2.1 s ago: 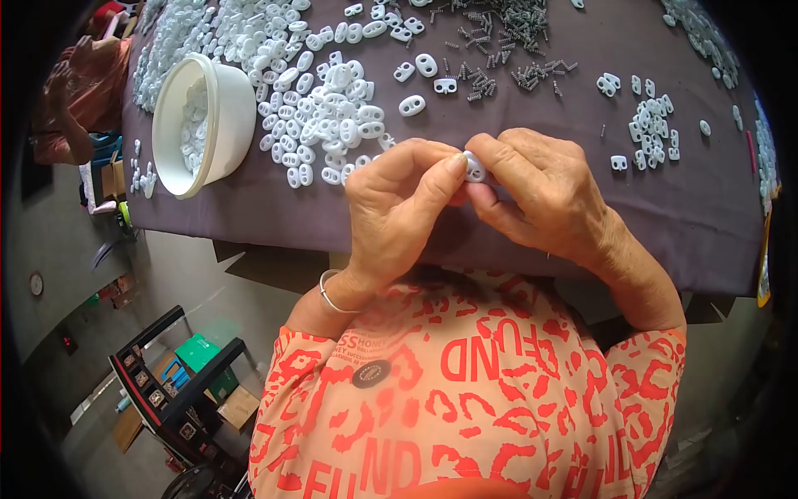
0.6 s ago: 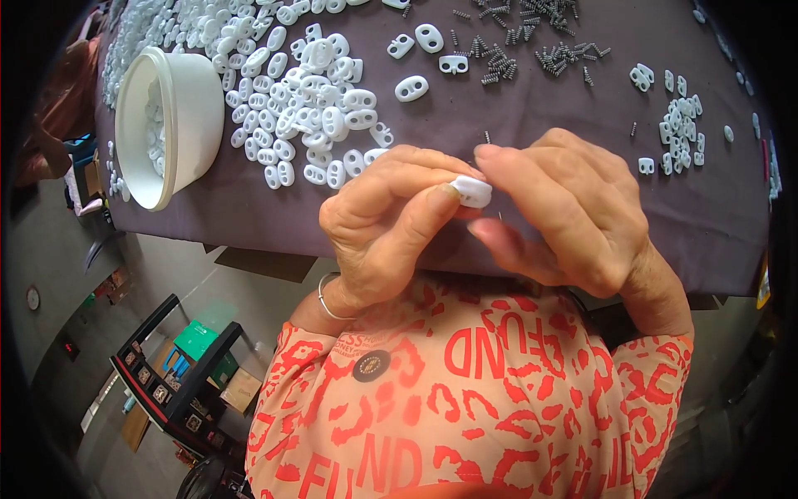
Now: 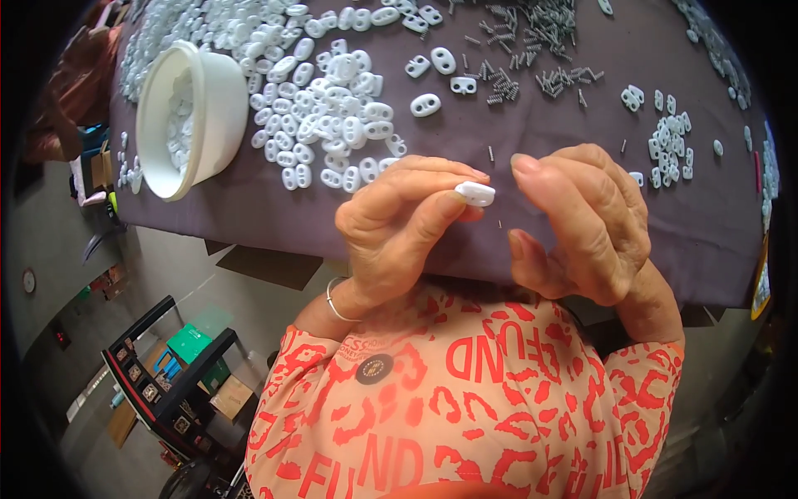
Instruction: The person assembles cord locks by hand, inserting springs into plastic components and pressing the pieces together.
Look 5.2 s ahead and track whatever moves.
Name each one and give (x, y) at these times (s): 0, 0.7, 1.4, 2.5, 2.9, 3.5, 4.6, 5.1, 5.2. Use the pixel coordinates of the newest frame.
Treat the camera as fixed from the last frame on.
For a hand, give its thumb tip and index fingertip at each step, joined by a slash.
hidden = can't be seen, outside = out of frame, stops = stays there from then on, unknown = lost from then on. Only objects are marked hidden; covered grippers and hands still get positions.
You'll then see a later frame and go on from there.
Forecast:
small metal coil spring: hidden hidden hidden hidden hidden (526, 150) (516, 167) (527, 150) (525, 152)
left hand: (455, 195)/(467, 189) (297, 100)/(284, 93) (481, 179)/(484, 165) (471, 166)/(473, 152) (461, 148)/(460, 140) (514, 172)/(502, 151) (436, 149)/(419, 124) (455, 103)/(451, 90) (457, 103)/(454, 88)
right hand: (521, 220)/(544, 173) (535, 147)/(520, 121) (535, 120)/(522, 99) (541, 121)/(536, 110) (512, 103)/(512, 96) (543, 139)/(532, 129) (536, 171)/(539, 164) (547, 151)/(552, 146) (545, 151)/(550, 146)

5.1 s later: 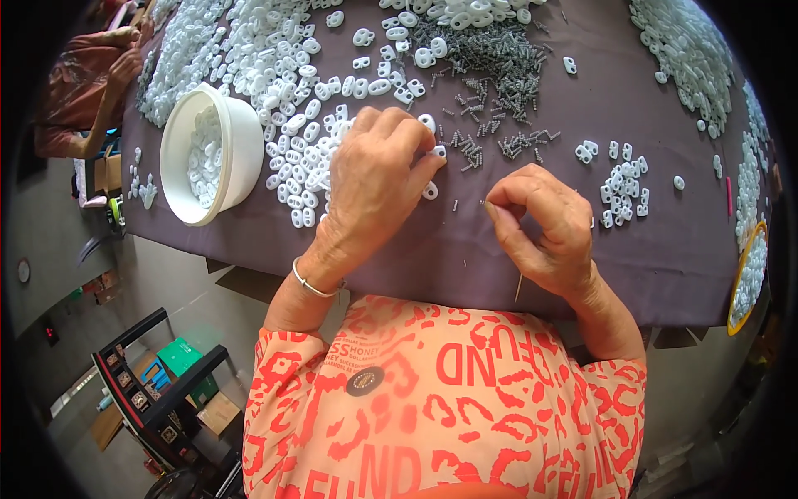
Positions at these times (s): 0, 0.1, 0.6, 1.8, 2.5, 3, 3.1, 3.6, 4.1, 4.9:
white two-hole cord lock plunger: (439, 152) (438, 154) (458, 190) (491, 191) (533, 173) (501, 193) (497, 193) (490, 197) stops
left hand: (429, 159)/(425, 149) (430, 159)/(428, 147) (443, 186)/(454, 179) (467, 202)/(475, 190) (477, 202)/(475, 193) (464, 202)/(454, 173) (468, 204)/(458, 175) (472, 209)/(461, 175) (468, 210)/(455, 188) (471, 207)/(462, 186)
right hand: (501, 201)/(502, 199) (499, 201)/(501, 199) (503, 213)/(507, 207) (498, 207)/(492, 194) (539, 170)/(528, 158) (509, 196)/(498, 187) (506, 198)/(495, 189) (499, 203)/(495, 196) stops

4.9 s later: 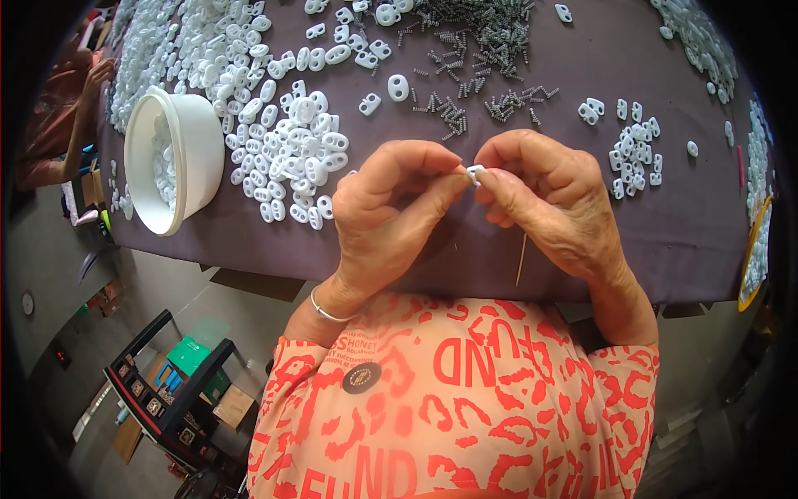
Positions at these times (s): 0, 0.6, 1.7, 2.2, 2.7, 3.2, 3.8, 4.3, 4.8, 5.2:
white oval cord lock housing: (353, 175) (353, 175) (353, 175) (353, 175) (353, 175) (353, 175) (409, 160) (418, 170) (413, 170) (411, 172)
white two-hole cord lock plunger: (475, 173) (469, 176) (473, 167) (478, 160) (488, 165) (522, 112) (498, 141) (496, 148) (492, 148) (491, 160)
small metal coil spring: hidden hidden hidden (462, 165) (483, 140) (504, 115) (478, 142) (477, 151) (474, 151) (472, 163)
left hand: (458, 180)/(445, 157) (457, 187)/(441, 163) (457, 175)/(460, 166) (461, 186)/(454, 159) (472, 176)/(472, 169) (343, 147)/(325, 140) (418, 173)/(406, 159) (406, 177)/(404, 168) (400, 178)/(399, 151) (397, 168)/(402, 162)
right hand: (487, 173)/(484, 170) (480, 180)/(480, 180) (486, 170)/(485, 171) (487, 160)/(481, 165) (495, 169)/(493, 177) (531, 118)/(518, 118) (506, 145)/(496, 149) (505, 148)/(494, 153) (500, 150)/(492, 153) (496, 160)/(489, 166)

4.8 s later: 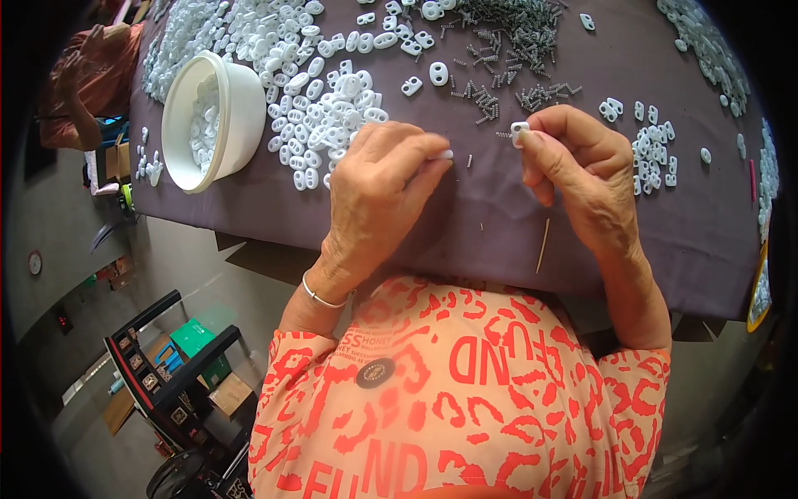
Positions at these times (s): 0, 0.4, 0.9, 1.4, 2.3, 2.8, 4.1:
white oval cord lock housing: (445, 155) (445, 150) (468, 163) (467, 168) (468, 168) (474, 172) (476, 179)
white two-hole cord lock plunger: (520, 133) (519, 143) (505, 158) (499, 162) (496, 164) (491, 166) (488, 173)
small metal coil spring: (504, 135) (502, 145) (489, 162) (486, 167) (485, 168) hidden hidden
left hand: (432, 162)/(434, 133) (433, 143)/(437, 140) (454, 163)/(456, 155) (453, 164)/(455, 157) (457, 165)/(456, 158) (464, 171)/(465, 164) (469, 179)/(470, 163)
right hand: (528, 134)/(520, 139) (524, 142)/(517, 149) (512, 158)/(511, 164) (508, 162)/(509, 169) (506, 165)/(507, 173) (501, 167)/(499, 175) (499, 171)/(501, 181)

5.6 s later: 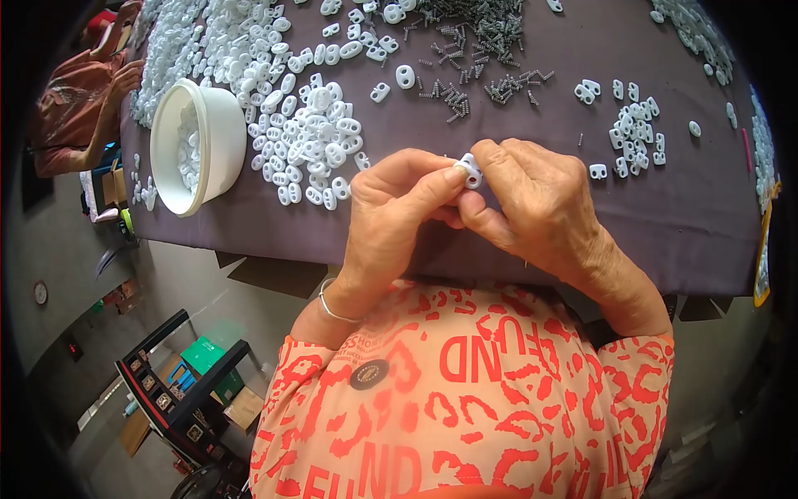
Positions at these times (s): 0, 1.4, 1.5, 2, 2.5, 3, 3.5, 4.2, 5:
white oval cord lock housing: (468, 175) (459, 181) (464, 187) (467, 179) (453, 187) hidden hidden hidden hidden
white two-hole cord lock plunger: (362, 161) (362, 161) (362, 161) (362, 161) (362, 161) (362, 161) (404, 174) (463, 195) (473, 150)
left hand: (449, 168)/(460, 169) (450, 183)/(459, 182) (447, 181)/(457, 180) (445, 175)/(458, 178) (428, 180)/(438, 182) (291, 160)/(275, 163) (387, 158)/(380, 151) (452, 197)/(445, 181) (436, 162)/(434, 152)
right hand: (477, 188)/(482, 155) (473, 197)/(469, 175) (472, 193)/(469, 168) (468, 190)/(461, 155) (460, 210)/(448, 155) (476, 185)/(458, 146) (473, 185)/(455, 156) (479, 193)/(476, 187) (481, 156)/(483, 154)

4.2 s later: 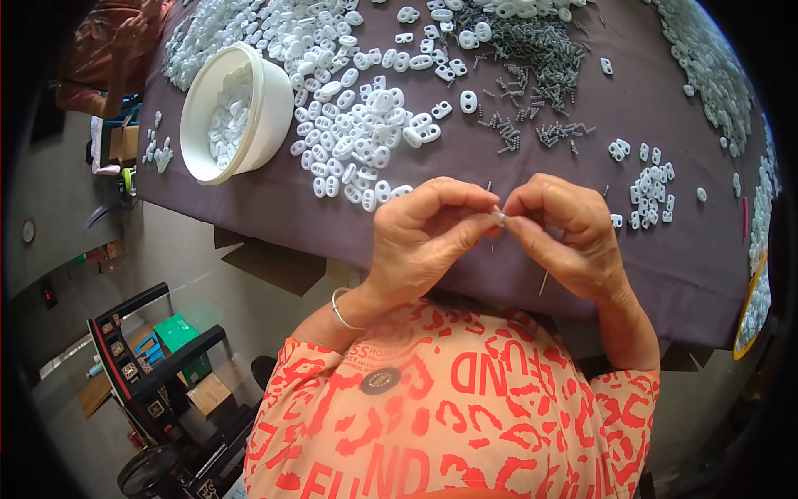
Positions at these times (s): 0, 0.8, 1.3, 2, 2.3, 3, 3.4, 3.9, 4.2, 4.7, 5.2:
small metal coil spring: (489, 186) hidden hidden hidden hidden hidden hidden hidden (507, 173) stops
white two-hole cord lock plunger: (497, 218) (513, 179) (500, 192) (500, 198) (499, 203) (503, 188) (510, 194) (511, 192) (520, 173) (513, 172) (513, 173)
white oval cord lock housing: (469, 101) (469, 101) (469, 101) (469, 101) (469, 101) (469, 101) (469, 101) (469, 101) (469, 101) (474, 127) (459, 153)
left hand: (490, 219)/(487, 202) (474, 184)/(477, 174) (485, 197)/(480, 174) (487, 203)/(482, 180) (487, 207)/(482, 185) (486, 196)/(488, 185) (495, 200)/(496, 194) (496, 197)/(499, 188) (447, 119)/(443, 97) (462, 133)/(461, 121) (449, 158)/(450, 144)
right hand: (515, 220)/(513, 214) (524, 186)/(525, 185) (518, 196)/(519, 195) (518, 199)/(523, 198) (518, 207)/(520, 202) (516, 189)/(517, 191) (520, 195)/(523, 196) (517, 193)/(518, 192) (525, 178)/(523, 180) stops

